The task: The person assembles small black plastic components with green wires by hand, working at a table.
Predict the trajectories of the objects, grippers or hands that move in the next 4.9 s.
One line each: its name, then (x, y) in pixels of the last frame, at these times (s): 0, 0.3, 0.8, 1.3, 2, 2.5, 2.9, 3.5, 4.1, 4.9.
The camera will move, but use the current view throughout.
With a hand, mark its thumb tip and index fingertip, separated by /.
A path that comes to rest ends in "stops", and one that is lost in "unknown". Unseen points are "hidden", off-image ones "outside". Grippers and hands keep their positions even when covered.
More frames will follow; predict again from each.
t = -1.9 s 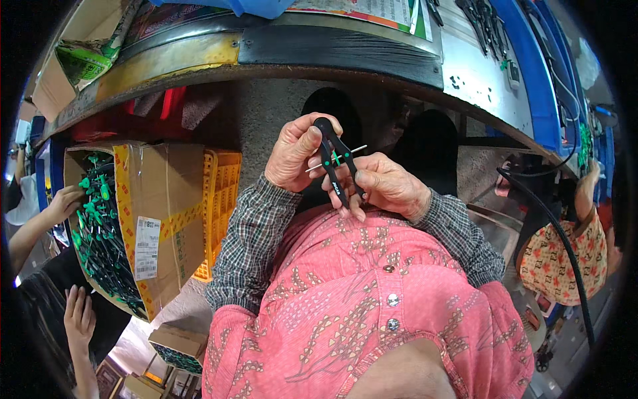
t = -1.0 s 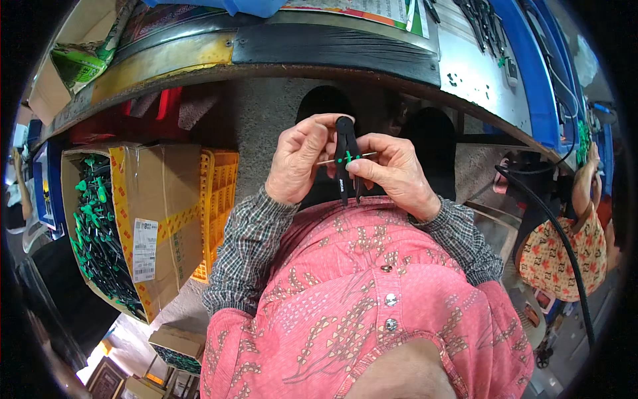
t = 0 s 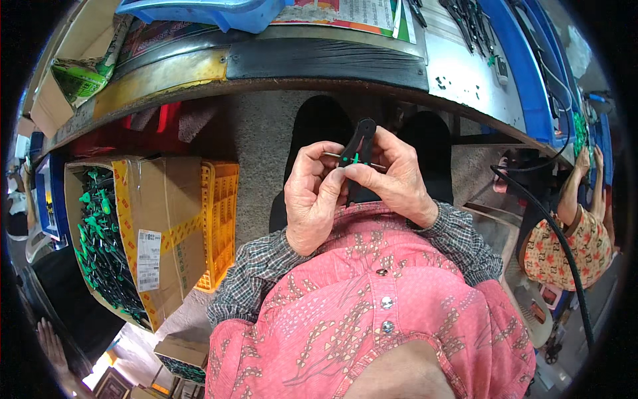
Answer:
right hand: (351, 158)/(353, 156) (348, 161)/(353, 151) (347, 156)/(354, 138) (347, 161)/(354, 130) (352, 159)/(352, 152) (352, 160)/(358, 150) (352, 154)/(355, 148) (354, 153)/(359, 155) stops

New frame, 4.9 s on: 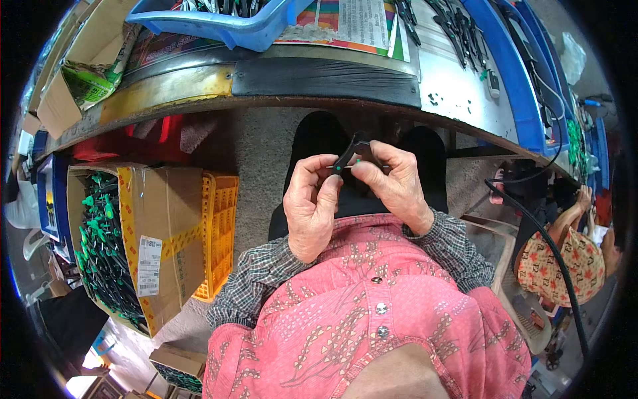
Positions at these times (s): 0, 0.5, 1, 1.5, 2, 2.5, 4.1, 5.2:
black drawing compass with green adjustment wheel: (355, 158) (354, 156) (355, 158) (356, 158) (357, 160) (354, 160) (364, 162) (372, 179)
left hand: (336, 179)/(333, 161) (335, 178)/(332, 160) (335, 179)/(331, 160) (335, 179)/(331, 159) (335, 177)/(330, 158) (332, 178)/(327, 161) (334, 181)/(329, 162) (358, 189)/(354, 181)
right hand: (353, 165)/(354, 169) (352, 169)/(352, 166) (353, 168)/(353, 164) (353, 169)/(354, 161) (354, 167)/(354, 160) (354, 167)/(355, 162) (360, 173)/(361, 164) (377, 184)/(368, 176)

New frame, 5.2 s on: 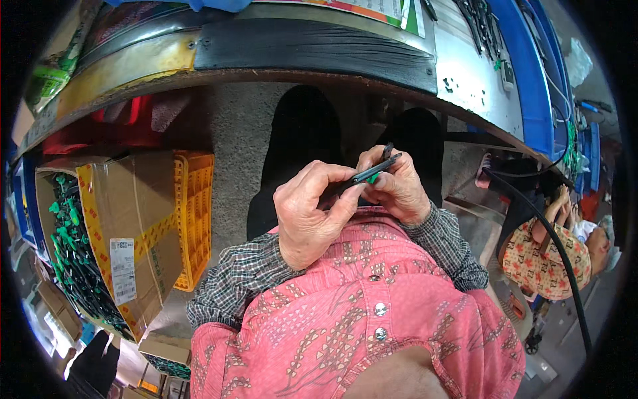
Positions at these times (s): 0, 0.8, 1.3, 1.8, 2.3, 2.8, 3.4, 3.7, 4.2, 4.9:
black drawing compass with green adjustment wheel: (371, 174) (367, 167) (367, 168) (367, 168) (365, 167) (364, 166) (366, 166) (367, 166) (365, 165) (356, 170)
left hand: (354, 186)/(350, 175) (357, 177)/(353, 164) (356, 178)/(352, 165) (355, 177)/(352, 164) (354, 175)/(349, 164) (353, 172)/(347, 162) (350, 178)/(345, 166) (350, 178)/(345, 166) (349, 180)/(345, 158) (347, 177)/(352, 167)
right hand: (377, 180)/(365, 167) (377, 171)/(362, 165) (376, 173)/(361, 165) (372, 174)/(360, 166) (370, 171)/(361, 165) (370, 167)/(360, 165) (370, 173)/(366, 164) stops

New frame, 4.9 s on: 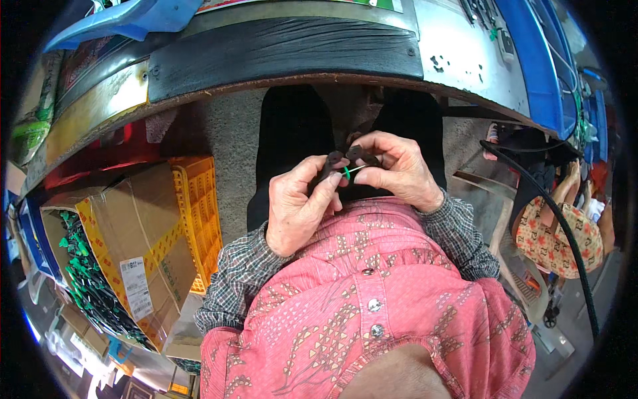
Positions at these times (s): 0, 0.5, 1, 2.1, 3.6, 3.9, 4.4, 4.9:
black drawing compass with green adjustment wheel: (346, 168) (338, 177) (334, 183) (351, 199) (369, 188) (370, 189) (371, 191) (380, 194)
left hand: (336, 177)/(342, 165) (339, 189)/(337, 174) (334, 194)/(335, 179) (343, 213)/(343, 194) (368, 199)/(367, 181) (366, 199)/(367, 182) (365, 201)/(367, 183) (358, 209)/(367, 191)
right hand: (357, 174)/(351, 153) (364, 176)/(357, 165) (369, 178)/(362, 169) (394, 188)/(390, 175) (393, 189)/(393, 175) (391, 190)/(392, 175) (393, 189)/(390, 179) (388, 195)/(385, 188)

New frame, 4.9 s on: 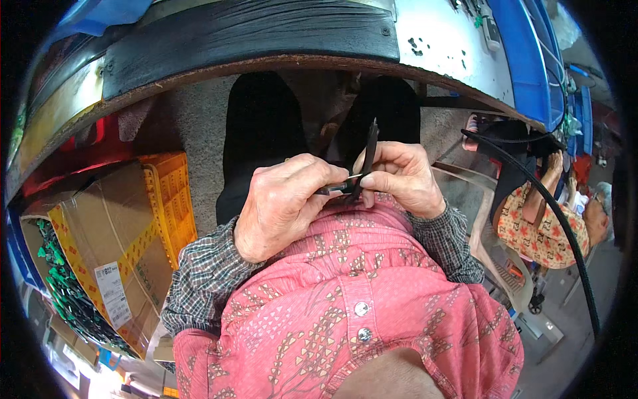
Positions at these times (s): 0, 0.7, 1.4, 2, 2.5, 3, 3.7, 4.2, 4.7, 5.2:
black drawing compass with green adjustment wheel: (354, 180) (353, 182) (352, 184) (352, 184) (349, 179) (326, 167) (326, 163) (323, 154) (328, 146) (334, 141)
left hand: (331, 196)/(340, 176) (323, 198)/(340, 181) (326, 211)/(340, 193) (329, 215)/(344, 194) (327, 201)/(340, 186) (322, 181)/(322, 162) (311, 157)/(323, 149) (314, 156)/(324, 135) (321, 149)/(331, 126) (318, 138)/(331, 116)
right hand: (363, 180)/(359, 174) (361, 183)/(357, 175) (360, 182)/(355, 183) (361, 177)/(344, 163) (366, 163)/(347, 164) (355, 163)/(344, 155) (351, 154)/(342, 154) (348, 151)/(343, 140) (333, 165)/(358, 109) (324, 197)/(369, 94)

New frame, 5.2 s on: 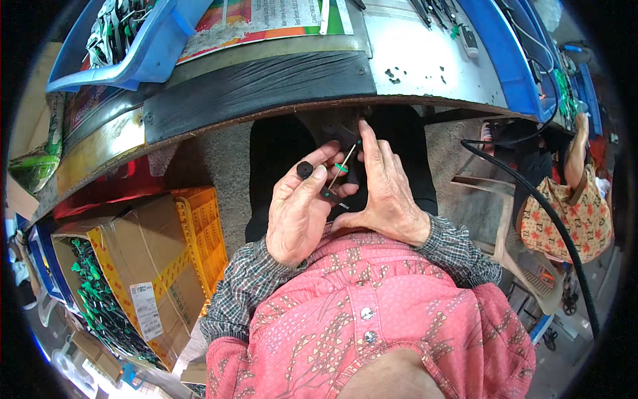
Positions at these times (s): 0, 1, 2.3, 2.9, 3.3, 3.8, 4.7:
black drawing compass with green adjustment wheel: (339, 169) (336, 174) (329, 178) (327, 179) (326, 181) (326, 182) (316, 179)
left hand: (323, 168)/(334, 147) (326, 178)/(317, 118) (306, 157)/(311, 137) (285, 155)/(312, 146) (277, 153)/(313, 152) (271, 147)/(309, 144) (296, 171)/(304, 154)
right hand: (338, 219)/(364, 123) (338, 208)/(351, 136) (341, 207)/(341, 151) (342, 203)/(338, 159) (342, 203)/(338, 165) (338, 203)/(337, 168) (336, 185)/(332, 188)

